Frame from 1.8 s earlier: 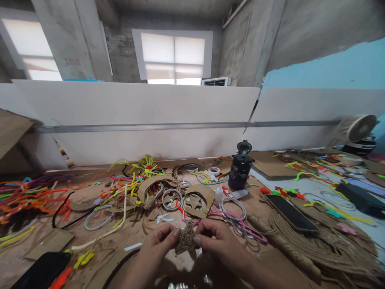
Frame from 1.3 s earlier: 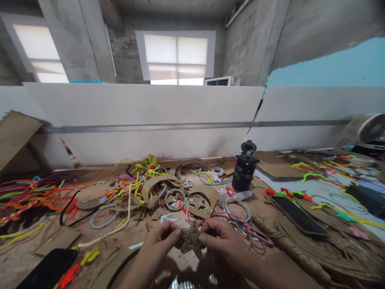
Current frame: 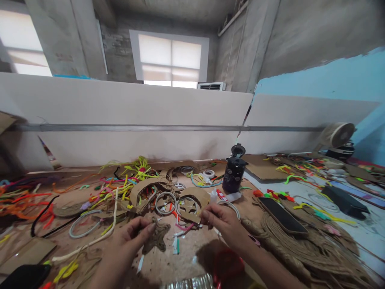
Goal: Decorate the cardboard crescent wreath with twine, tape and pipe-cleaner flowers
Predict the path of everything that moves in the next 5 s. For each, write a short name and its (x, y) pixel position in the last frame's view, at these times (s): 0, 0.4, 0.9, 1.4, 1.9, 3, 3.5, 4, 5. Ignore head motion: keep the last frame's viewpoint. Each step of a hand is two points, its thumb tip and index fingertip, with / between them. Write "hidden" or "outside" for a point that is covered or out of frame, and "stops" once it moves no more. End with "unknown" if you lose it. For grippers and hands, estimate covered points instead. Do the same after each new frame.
twine-covered cardboard star: (156, 236) (139, 224) (145, 224) (149, 226) (151, 227) (154, 228) (149, 232) hidden hidden
thin white tape roll: (229, 211) (229, 211) (229, 211) (229, 211) (229, 211) (228, 211) (231, 201) (209, 219) (164, 229)
left hand: (158, 223)/(153, 233) (143, 214)/(139, 217) (143, 216)/(142, 216) (152, 220)/(145, 220) (154, 222)/(146, 222) (156, 223)/(150, 220) (148, 231)/(148, 223) (164, 224)/(164, 232) (167, 228)/(168, 227)
right hand: (202, 212)/(201, 222) (204, 219)/(199, 218) (216, 209)/(211, 208) (218, 207)/(214, 207) (222, 207)/(217, 207) (234, 202)/(232, 203) (237, 197)/(241, 200) (216, 207)/(219, 207) (173, 250)/(167, 240)

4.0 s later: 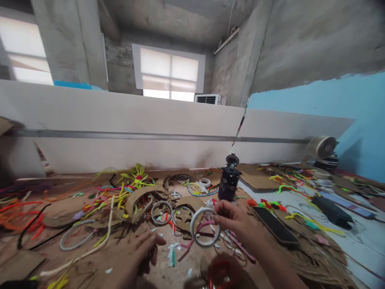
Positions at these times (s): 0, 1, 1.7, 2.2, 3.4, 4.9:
thin white tape roll: (205, 227) (164, 237) (161, 243) (165, 243) (155, 270) (172, 258)
left hand: (161, 234)/(161, 242) (164, 238)/(165, 237) (157, 237)/(155, 242) (162, 233)/(161, 236) (134, 223)/(142, 227) (134, 287)/(140, 270)
right hand: (212, 216)/(215, 216) (169, 262)/(163, 250) (173, 261)/(167, 251) (172, 243)/(177, 245) (162, 253)/(168, 250) (174, 244)/(178, 247)

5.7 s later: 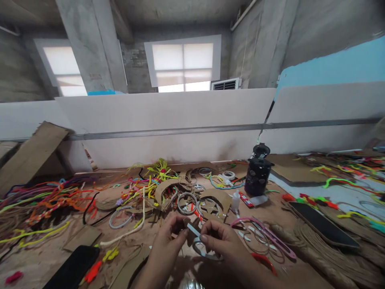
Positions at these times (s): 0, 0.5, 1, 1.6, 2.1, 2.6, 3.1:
thin white tape roll: (207, 248) (210, 246) (211, 246) (209, 241) (208, 241) (208, 237) (205, 231)
left hand: (192, 230)/(191, 224) (195, 231)/(193, 227) (196, 231)/(195, 228) (198, 226)/(194, 228) (196, 225)/(193, 224) (196, 224)/(191, 223) (199, 237)/(194, 237)
right hand: (199, 238)/(203, 240) (199, 235)/(203, 238) (200, 235)/(204, 237) (200, 236)/(202, 237) (201, 234)/(201, 233) (201, 231)/(202, 221) (204, 237)/(200, 232)

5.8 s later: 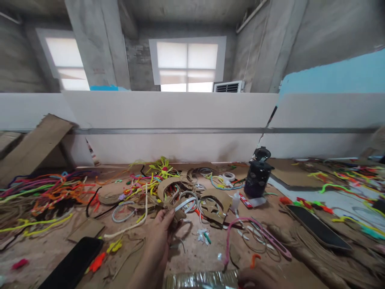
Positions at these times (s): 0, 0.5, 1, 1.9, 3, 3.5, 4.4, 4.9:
twine-covered cardboard star: (174, 217) (177, 216) (178, 218) (182, 222) (175, 217) (178, 215) (189, 228) (180, 216)
thin white tape roll: (186, 206) (186, 205) (187, 205) (190, 205) (184, 205) (187, 210) (202, 229) (201, 228)
scissors with red and yellow handles: hidden (216, 241) (209, 234) (207, 230) (213, 234) (223, 242) (247, 262) (247, 262)

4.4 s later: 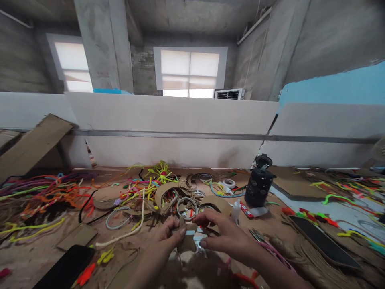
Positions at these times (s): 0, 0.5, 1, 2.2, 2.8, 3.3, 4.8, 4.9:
twine-covered cardboard star: (187, 239) (178, 226) (193, 244) (194, 243) (196, 242) (196, 242) (195, 245) (195, 245)
thin white tape roll: (202, 241) (200, 240) (206, 254) stops
left hand: (188, 228)/(184, 235) (180, 220)/(176, 221) (196, 237)/(192, 234) (197, 238)/(198, 240) (196, 239)/(200, 241) (197, 238)/(200, 241) (198, 235)/(198, 244) (198, 235)/(198, 243)
right hand: (200, 243)/(195, 229) (210, 248)/(203, 244) (197, 239)/(205, 236) (199, 237)/(200, 240) (201, 237)/(201, 239) (202, 237)/(201, 238) (201, 241)/(199, 242) (201, 242)/(199, 243)

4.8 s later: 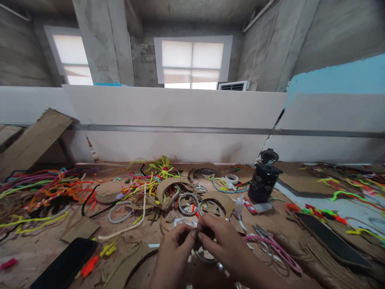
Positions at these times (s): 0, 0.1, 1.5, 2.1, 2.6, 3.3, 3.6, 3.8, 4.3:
twine-covered cardboard star: (196, 241) (196, 241) (196, 241) (196, 241) (197, 239) (198, 238) (198, 238) (197, 238) (196, 231)
left hand: (199, 231)/(200, 240) (199, 231)/(200, 238) (196, 230)/(198, 238) (196, 233)/(199, 238) (195, 234)/(201, 238) (197, 232)/(201, 236) (196, 232)/(200, 236) (195, 231)/(200, 234) (191, 225)/(195, 230)
right hand: (203, 237)/(201, 238) (203, 237)/(201, 238) (203, 237)/(201, 238) (201, 237)/(201, 239) (202, 233)/(201, 236) (203, 234)/(201, 236) (202, 233)/(201, 236) (202, 233)/(202, 236) (206, 229)/(205, 233)

